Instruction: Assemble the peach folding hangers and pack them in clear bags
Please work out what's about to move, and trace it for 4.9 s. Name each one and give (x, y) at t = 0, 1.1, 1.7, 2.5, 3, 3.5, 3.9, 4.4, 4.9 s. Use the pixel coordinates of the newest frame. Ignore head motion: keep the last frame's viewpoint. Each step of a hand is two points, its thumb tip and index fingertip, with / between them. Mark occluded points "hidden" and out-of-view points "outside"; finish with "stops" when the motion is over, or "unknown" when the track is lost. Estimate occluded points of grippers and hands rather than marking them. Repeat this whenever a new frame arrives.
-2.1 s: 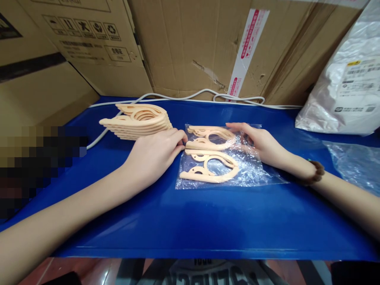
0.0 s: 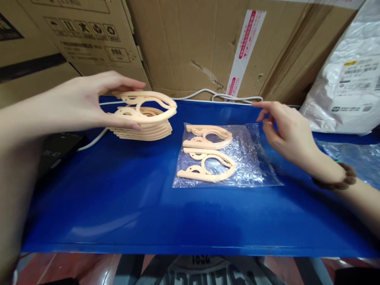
peach folding hanger: (144, 107) (213, 157) (243, 134) (246, 161) (231, 164) (216, 164) (213, 163) (211, 164) (210, 165)
left hand: (144, 118)/(144, 88) (206, 177)/(213, 135) (203, 183)/(212, 123) (183, 174)/(206, 146) (179, 174)/(203, 145) (179, 171)/(188, 141) (177, 171)/(164, 167) (173, 177)/(165, 181) (173, 170)/(162, 177)
right hand: (262, 121)/(249, 107) (231, 172)/(227, 135) (246, 154)/(244, 114) (260, 174)/(240, 143) (254, 175)/(235, 137) (246, 171)/(229, 139) (239, 171)/(227, 140) (238, 171)/(226, 142) (236, 170)/(226, 144)

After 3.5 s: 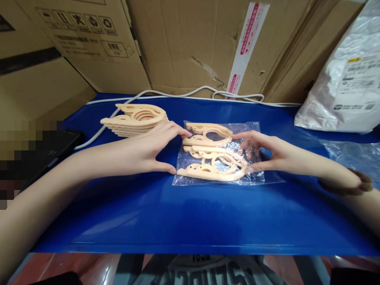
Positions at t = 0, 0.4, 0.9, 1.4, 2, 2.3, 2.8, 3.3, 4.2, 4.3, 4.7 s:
clear plastic bag: (223, 155) (223, 155) (222, 154) (222, 154) (223, 154) (223, 154) (224, 153) (224, 153) (225, 151) stops
left hand: (180, 170)/(189, 139) (177, 169)/(164, 166) (174, 176)/(165, 180) (173, 168)/(162, 176) (185, 156)/(177, 161) (177, 182)/(165, 181) (184, 178)/(170, 182) (178, 179)/(166, 183) (182, 172)/(161, 177) (183, 172)/(161, 178) (186, 170)/(165, 177)
right hand: (248, 170)/(230, 138) (241, 170)/(228, 139) (239, 169)/(227, 140) (238, 169)/(227, 142) (237, 172)/(225, 142) (238, 169)/(226, 142) (240, 168)/(228, 142) (241, 167)/(227, 143) (238, 166)/(228, 138) (238, 166)/(228, 138) (240, 162)/(231, 135)

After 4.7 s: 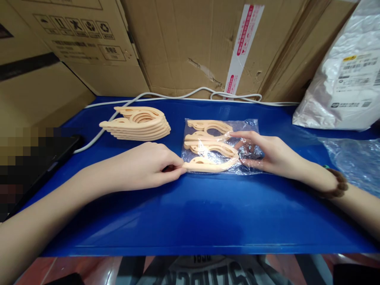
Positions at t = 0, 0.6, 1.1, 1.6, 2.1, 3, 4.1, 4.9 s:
peach folding hanger: (134, 117) (134, 117) (135, 117) (191, 137) (223, 170) (278, 139) (220, 141) (211, 139)
left hand: (185, 171)/(165, 179) (159, 122)/(154, 106) (133, 127)/(132, 101) (188, 153)/(192, 117) (219, 191)/(228, 146) (199, 179)/(205, 131) (199, 179)/(203, 132) (200, 180)/(205, 135)
right hand: (239, 161)/(229, 135) (248, 143)/(239, 123) (259, 130)/(248, 118) (246, 154)/(241, 135) (228, 191)/(218, 153) (283, 150)/(275, 130) (242, 153)/(238, 122) (238, 145)/(239, 119)

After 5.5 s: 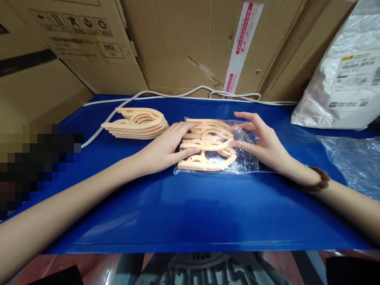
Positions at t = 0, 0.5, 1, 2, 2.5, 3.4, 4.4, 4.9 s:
clear plastic bag: (221, 147) (226, 149) (230, 151) (218, 145) (215, 112) (222, 112) stops
peach folding hanger: (208, 159) (213, 161) (220, 161) (214, 154) (212, 118) stops
peach folding hanger: (208, 136) (210, 135) (219, 134) (216, 133) (212, 103) stops
clear plastic bag: (355, 163) (355, 163) (355, 163) (355, 163) (355, 163) (369, 184) (246, 180) (236, 172)
left hand: (200, 151)/(201, 126) (217, 165)/(226, 138) (242, 179)/(247, 157) (241, 179)/(245, 178) (209, 126)/(220, 119) (209, 151)/(217, 134) (203, 178)/(200, 138) (192, 166)/(194, 138)
right hand: (231, 142)/(233, 115) (249, 137)/(253, 120) (263, 123)/(256, 103) (227, 149)/(217, 129) (222, 111)/(211, 100) (307, 173)/(296, 140) (260, 145)/(253, 138) (251, 159)/(259, 167)

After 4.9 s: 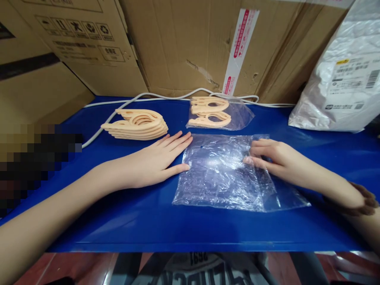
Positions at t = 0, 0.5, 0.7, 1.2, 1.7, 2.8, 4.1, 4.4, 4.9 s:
clear plastic bag: (232, 173) (225, 173) (223, 171) (224, 172) (221, 169) (217, 175) (217, 175) (217, 175) (209, 173)
peach folding hanger: (134, 120) (134, 120) (134, 120) (134, 120) (134, 120) (188, 139) (224, 162) (225, 162) (286, 143)
left hand: (190, 167)/(192, 139) (186, 186)/(188, 136) (182, 182)/(186, 130) (180, 193)/(188, 136) (160, 152)/(166, 95) (184, 159)/(192, 121) (213, 183)/(220, 140) (216, 185)/(222, 139) (166, 177)/(181, 131)
right hand: (247, 160)/(256, 168) (241, 193)/(223, 150) (242, 191)/(229, 141) (247, 185)/(229, 153) (254, 185)/(237, 147) (251, 161)/(253, 153) (230, 189)/(229, 140) (232, 191)/(230, 135) (288, 153)/(279, 110)

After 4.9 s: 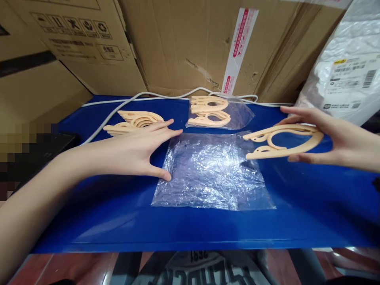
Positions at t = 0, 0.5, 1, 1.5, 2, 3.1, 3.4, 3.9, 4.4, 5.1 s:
clear plastic bag: (209, 172) (230, 168) (230, 167) (229, 167) (227, 166) (227, 168) stops
peach folding hanger: (285, 142) (231, 153) (219, 151) (215, 148) (214, 146) (212, 144) stops
peach folding hanger: (135, 120) (135, 120) (135, 120) (135, 120) (135, 120) (135, 120) (136, 121) (213, 161) (221, 171) (239, 145)
left hand: (165, 177)/(180, 130) (191, 179)/(197, 138) (191, 176)/(192, 134) (198, 156)/(200, 139) (198, 156)/(200, 133) (134, 130)/(140, 94) (136, 129)/(139, 98) (202, 178)/(217, 131) (215, 190)/(228, 145) (198, 189)/(204, 126)
right hand: (287, 152)/(278, 109) (237, 172)/(238, 122) (242, 155)/(239, 125) (236, 156)/(236, 130) (237, 155)/(234, 133) (256, 142)/(251, 122) (257, 142)/(252, 121) (239, 181)/(231, 146) (232, 193)/(222, 164) (256, 168)/(246, 150)

